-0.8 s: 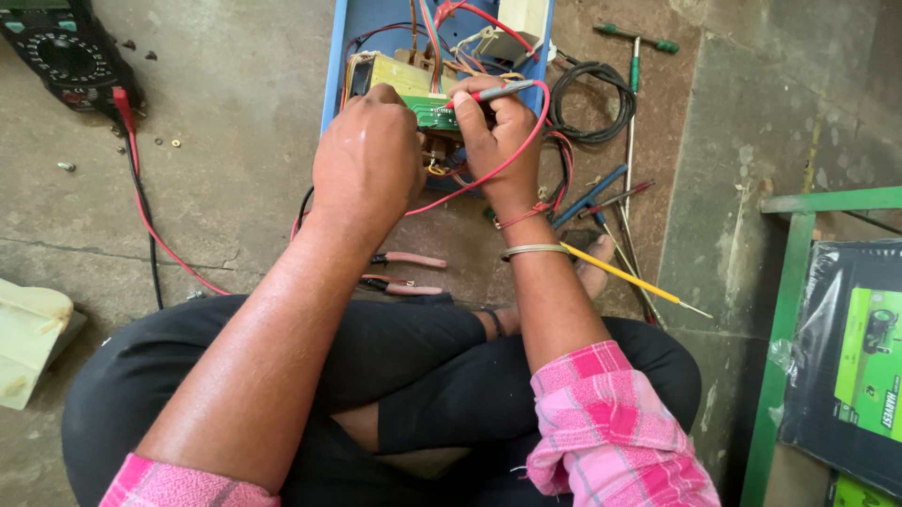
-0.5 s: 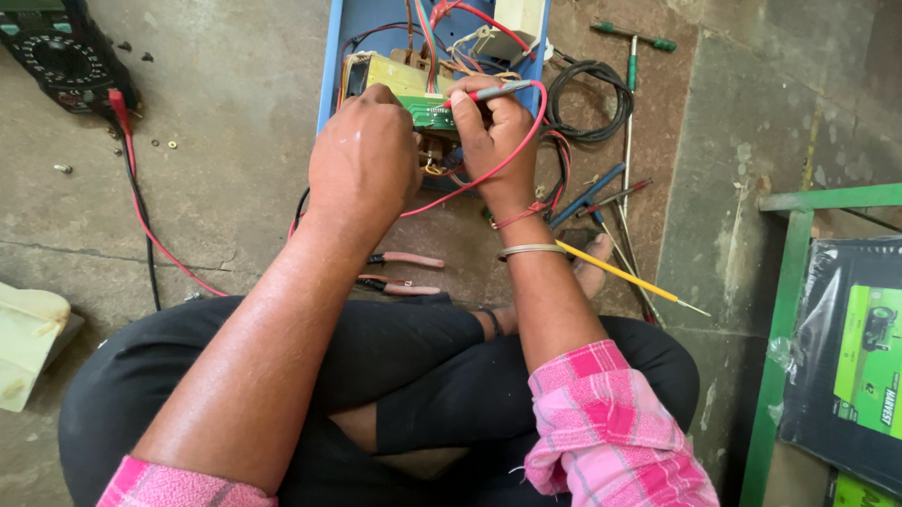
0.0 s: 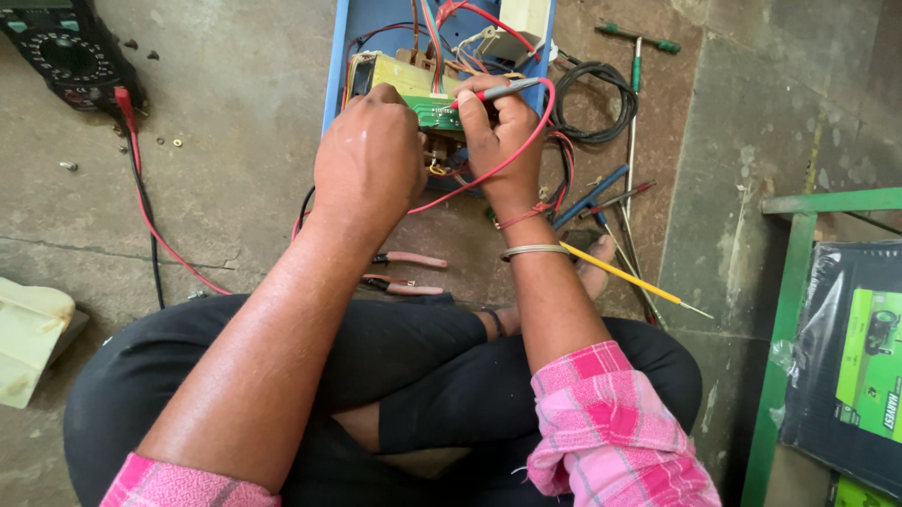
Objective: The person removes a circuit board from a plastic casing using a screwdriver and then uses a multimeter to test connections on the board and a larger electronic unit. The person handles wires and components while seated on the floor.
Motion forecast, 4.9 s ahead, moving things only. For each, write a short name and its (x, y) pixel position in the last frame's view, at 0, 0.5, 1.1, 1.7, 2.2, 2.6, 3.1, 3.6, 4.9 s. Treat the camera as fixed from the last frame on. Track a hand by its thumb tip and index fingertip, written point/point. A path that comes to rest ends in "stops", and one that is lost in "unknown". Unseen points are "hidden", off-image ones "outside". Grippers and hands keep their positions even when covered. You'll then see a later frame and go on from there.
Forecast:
small green circuit board: (431, 114) (428, 114) (430, 114) (434, 113) (437, 111) (436, 112) (439, 111) (441, 110) (588, 137)
left hand: (411, 141)/(401, 137) (410, 140)/(399, 135) (411, 140)/(400, 136) (415, 140)/(404, 140) (437, 145)/(427, 140) (440, 144)/(427, 140) (439, 144)/(427, 140) (440, 144)/(429, 137) (363, 63)/(328, 23)
right hand: (466, 92)/(463, 90) (464, 93)/(464, 91) (472, 94)/(470, 91) (468, 93)/(466, 93) (470, 91)/(465, 90) (478, 88)/(469, 86) (477, 92)/(471, 93) (475, 91)/(471, 91) (684, 207)/(660, 232)

